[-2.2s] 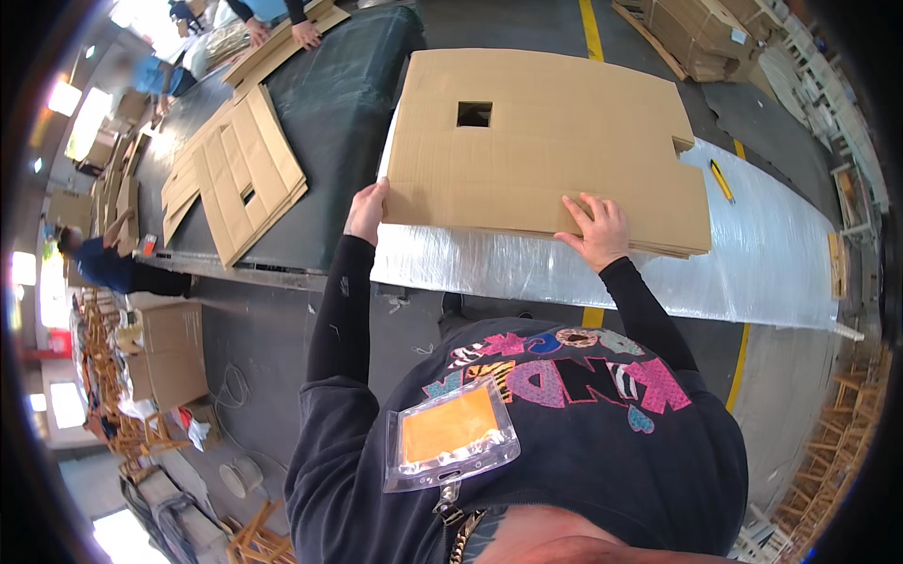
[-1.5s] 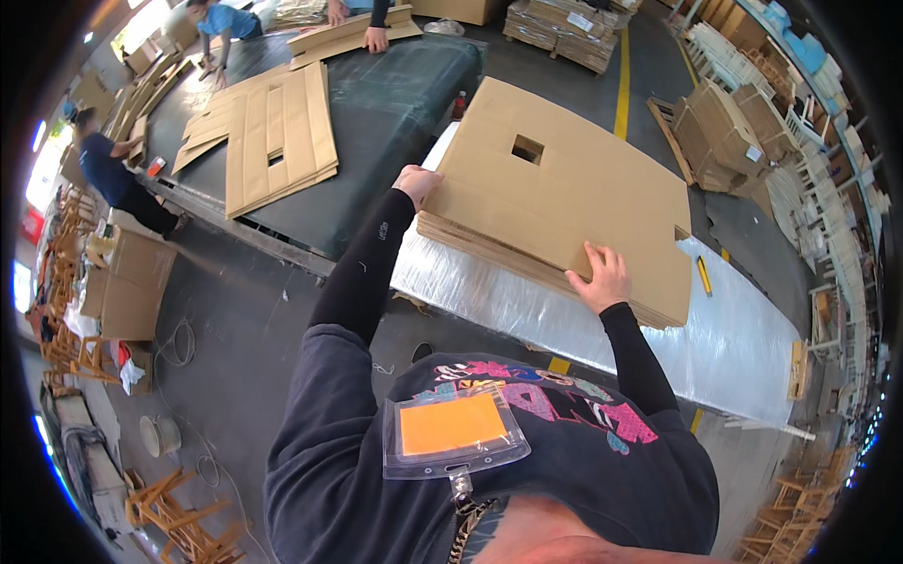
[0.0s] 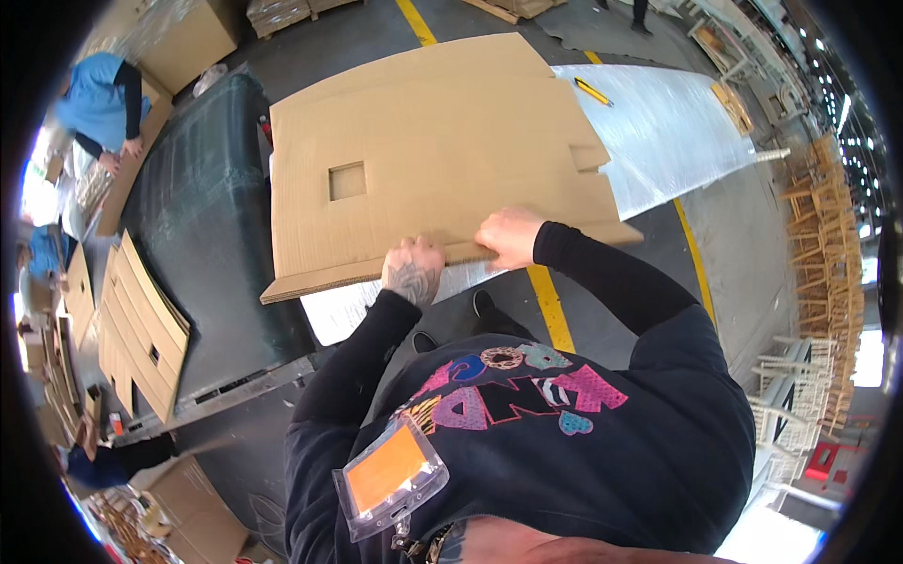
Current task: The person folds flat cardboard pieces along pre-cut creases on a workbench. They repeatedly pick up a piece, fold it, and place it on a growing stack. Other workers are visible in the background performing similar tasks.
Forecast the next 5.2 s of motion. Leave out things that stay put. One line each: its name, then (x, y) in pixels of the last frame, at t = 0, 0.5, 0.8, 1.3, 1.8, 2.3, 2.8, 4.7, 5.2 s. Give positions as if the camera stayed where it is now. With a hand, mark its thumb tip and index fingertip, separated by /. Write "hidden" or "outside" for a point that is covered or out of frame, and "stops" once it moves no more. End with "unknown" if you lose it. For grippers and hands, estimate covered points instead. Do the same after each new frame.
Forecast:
cardboard sheet with square hole: (444, 183) (450, 169) (455, 172) (458, 166) (458, 172) (459, 170) (471, 174) (201, 224) (172, 210)
left hand: (422, 263)/(423, 256) (442, 247)/(443, 236) (450, 258)/(448, 248) (475, 235)/(477, 223) (492, 246)/(482, 239) (428, 106)/(406, 91) (432, 115)/(416, 99) (122, 256)/(116, 273) (373, 231)/(371, 179)
right hand: (495, 246)/(487, 237) (396, 189)/(374, 172) (399, 188)/(377, 169) (394, 173)/(373, 151) (399, 160)/(385, 138) (434, 163)/(423, 133) (437, 166)/(429, 131) (533, 63)/(527, 50) (479, 220)/(454, 176)

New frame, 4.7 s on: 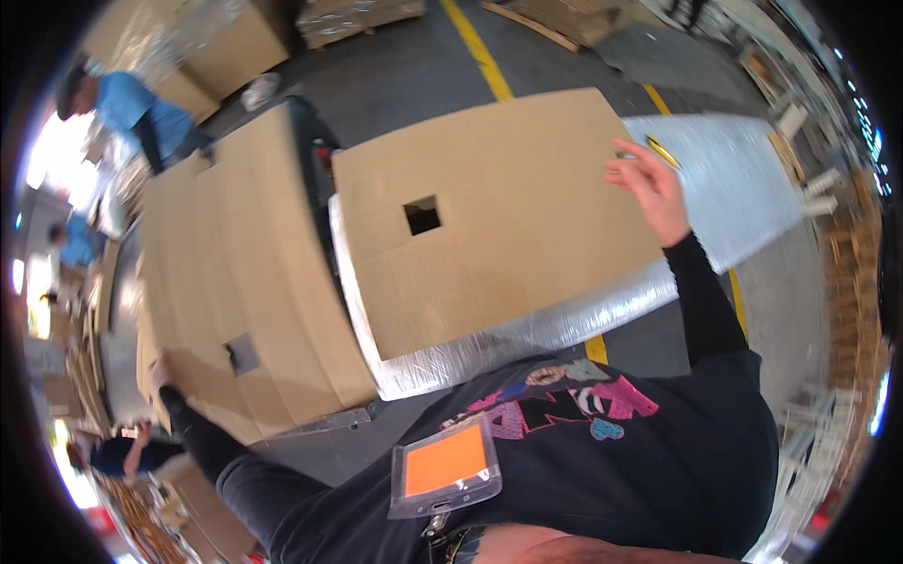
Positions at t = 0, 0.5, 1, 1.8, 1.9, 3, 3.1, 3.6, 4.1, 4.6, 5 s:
cardboard sheet with square hole: (247, 282) (219, 284) stops
cardboard sheet with square hole: (494, 219) (494, 216) (527, 212) (536, 242) (539, 247) (515, 252) (514, 243) (529, 256) (513, 256) (545, 249) (557, 266)
left hand: (163, 318)/(157, 331) (441, 323)/(441, 274) (452, 332)/(458, 273) (468, 333)/(467, 306) (474, 338)/(475, 312) (488, 369)/(490, 359) (483, 350)/(485, 339) (516, 374)/(513, 365) (473, 169)/(451, 150) (475, 177)/(443, 156) (502, 210)/(486, 189)
right hand: (622, 172)/(613, 149) (542, 310)/(522, 268) (540, 306)/(520, 263) (572, 302)/(554, 283) (573, 307)/(557, 287) (463, 283)/(439, 261) (466, 278)/(442, 256) (502, 280)/(484, 255) (511, 276)/(502, 249) (507, 279)/(499, 252) (509, 283)/(503, 253)

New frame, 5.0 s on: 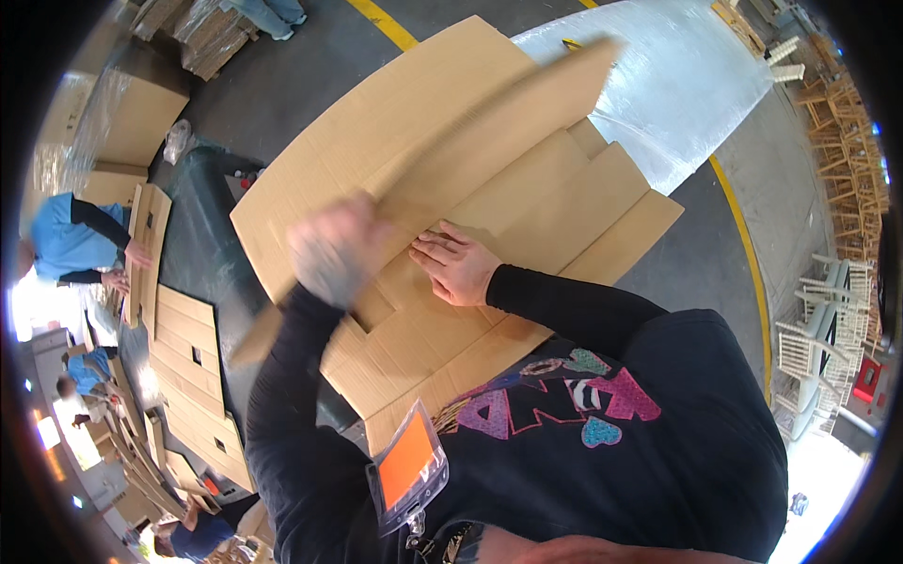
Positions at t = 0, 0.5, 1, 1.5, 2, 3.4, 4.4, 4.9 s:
cardboard sheet with square hole: (466, 261) (444, 210) (448, 225) (446, 222) (451, 230) (273, 291) (185, 373) (185, 373)
cardboard sheet with square hole: hidden hidden hidden hidden hidden (374, 236) (394, 234) (431, 226)
left hand: (381, 221)/(352, 209) (358, 161)/(335, 135) (370, 157)/(341, 156) (364, 192)/(345, 157) (366, 198)/(343, 162) (194, 409)/(206, 412) (382, 361)/(366, 306) (352, 363)/(341, 315)
right hand: (434, 280)/(415, 252) (412, 230)/(391, 203) (420, 231)/(388, 204) (416, 229)/(387, 199) (435, 139)/(405, 104) (474, 97)/(468, 18) (496, 264)/(461, 229) (502, 222)/(470, 207)

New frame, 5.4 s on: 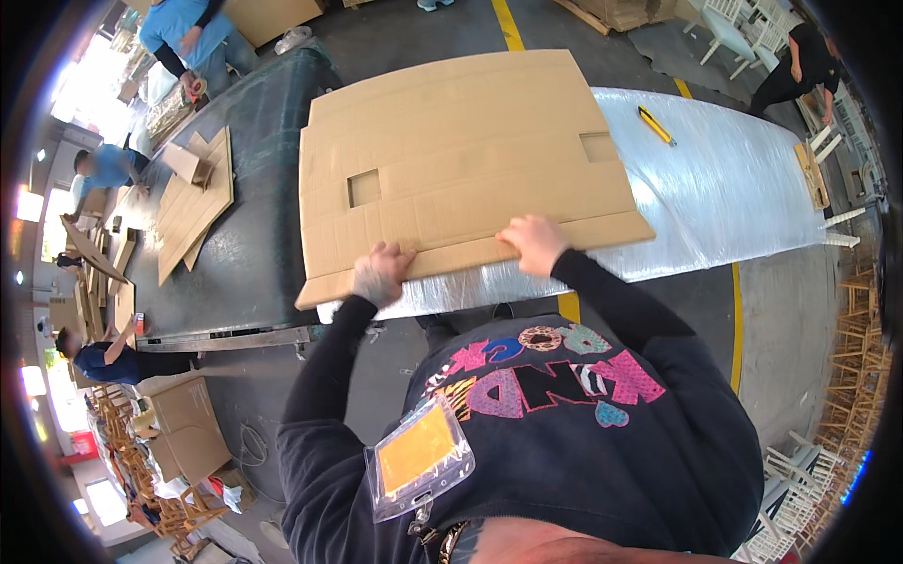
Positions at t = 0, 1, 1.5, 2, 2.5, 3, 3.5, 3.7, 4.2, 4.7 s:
cardboard sheet with square hole: (473, 183) (441, 163) (424, 186) (421, 168) (460, 173) (491, 172) (476, 173) (491, 165) (496, 173) (488, 164)
left hand: (391, 274)/(404, 250) (395, 283)/(404, 272) (398, 308)/(403, 290) (389, 289)/(401, 275) (458, 112)/(455, 88) (465, 112)/(462, 85) (460, 112)/(456, 90) (451, 110)/(447, 86) (476, 109)/(464, 82) (447, 101)/(434, 90)
right hand: (514, 249)/(497, 234) (404, 197)/(390, 165) (388, 182)/(382, 154) (400, 172)/(395, 148) (430, 175)/(440, 134) (429, 170)/(452, 127) (435, 171)/(453, 129) (453, 156)/(466, 120) (474, 154)/(486, 120) (482, 150)/(493, 115)

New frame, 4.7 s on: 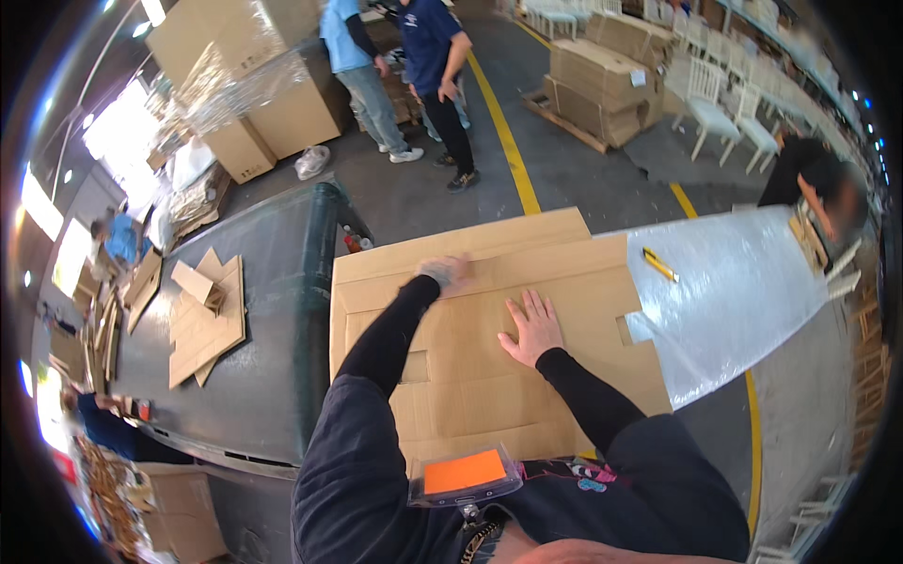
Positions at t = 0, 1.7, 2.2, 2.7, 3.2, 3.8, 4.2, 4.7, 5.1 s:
cardboard sheet with square hole: (501, 345) (197, 336) stops
cardboard sheet with square hole: hidden (455, 345) (455, 345) (467, 357) (488, 366) (480, 359) (484, 371) (460, 377) (466, 390)
stack of flat cardboard sheets: (459, 243) (451, 356) (453, 355) (448, 264) stops
left hand: (460, 280)/(447, 265) (327, 402)/(325, 402) (318, 402)/(320, 403) (418, 456)/(419, 412) (415, 443)/(431, 416) (420, 440)/(426, 430) (445, 465)/(446, 457) (422, 465)/(426, 457) (455, 494)/(455, 481)
right hand: (495, 334)/(505, 297) (618, 348)/(639, 342) (616, 349)/(629, 346) (632, 358)/(641, 362) (564, 430)/(555, 395) (571, 406)/(554, 403) (428, 373)/(408, 340) (422, 405)/(403, 376) (419, 378)/(406, 350)

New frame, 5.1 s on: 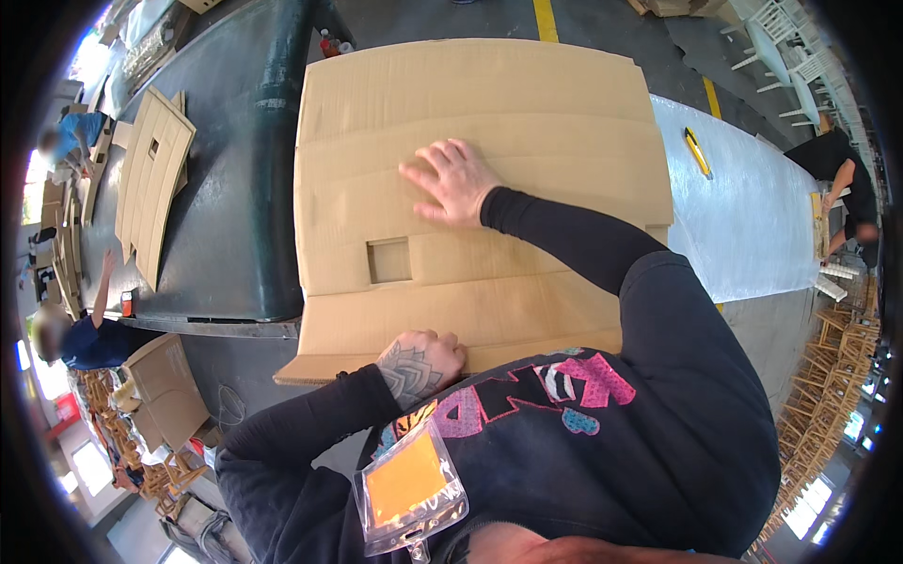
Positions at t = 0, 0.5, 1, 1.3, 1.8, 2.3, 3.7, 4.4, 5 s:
cardboard sheet with square hole: (480, 240) (485, 235) (543, 244) (547, 217) (569, 208) (586, 232) (117, 204) (142, 233) (142, 233)
stack of flat cardboard sheets: (473, 78) (473, 78) (473, 78) (473, 78) (473, 78) (473, 78) (473, 78) (491, 196) (488, 182)
left hand: (452, 374)/(453, 356) (435, 364)/(437, 350) (453, 371)/(468, 325) (484, 122)/(465, 86) (468, 123)/(461, 86) (472, 140)/(471, 127) (142, 178)/(141, 172) (355, 280)/(374, 246) (373, 253)/(356, 211)
right hand: (418, 213)/(405, 176) (420, 213)/(408, 178) (473, 220)/(474, 171) (463, 217)/(471, 159) (464, 209)/(490, 153) (464, 215)/(487, 157) (498, 256)/(532, 228) (502, 293)/(483, 261) (489, 275)/(490, 229)

